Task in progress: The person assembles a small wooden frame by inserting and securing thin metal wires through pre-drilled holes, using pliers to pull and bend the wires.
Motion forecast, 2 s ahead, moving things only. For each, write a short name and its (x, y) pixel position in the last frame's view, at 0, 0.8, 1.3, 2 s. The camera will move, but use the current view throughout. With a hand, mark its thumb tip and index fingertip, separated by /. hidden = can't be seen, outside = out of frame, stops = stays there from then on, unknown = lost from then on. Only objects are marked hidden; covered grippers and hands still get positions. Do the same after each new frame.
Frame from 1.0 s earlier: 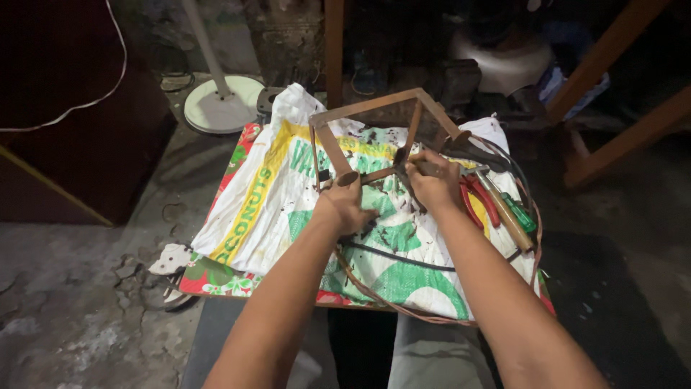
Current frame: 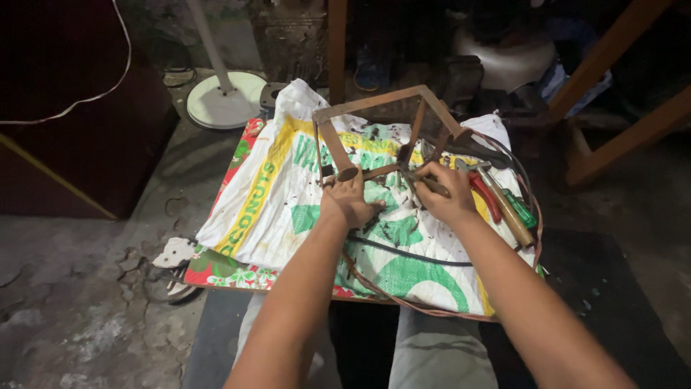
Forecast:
small dark-handled brush tool: (430, 183) (426, 165) (445, 187) (434, 167)
right hand: (417, 183)/(419, 177) (412, 165)/(415, 160) (428, 183)/(429, 178) (415, 165)/(417, 159)

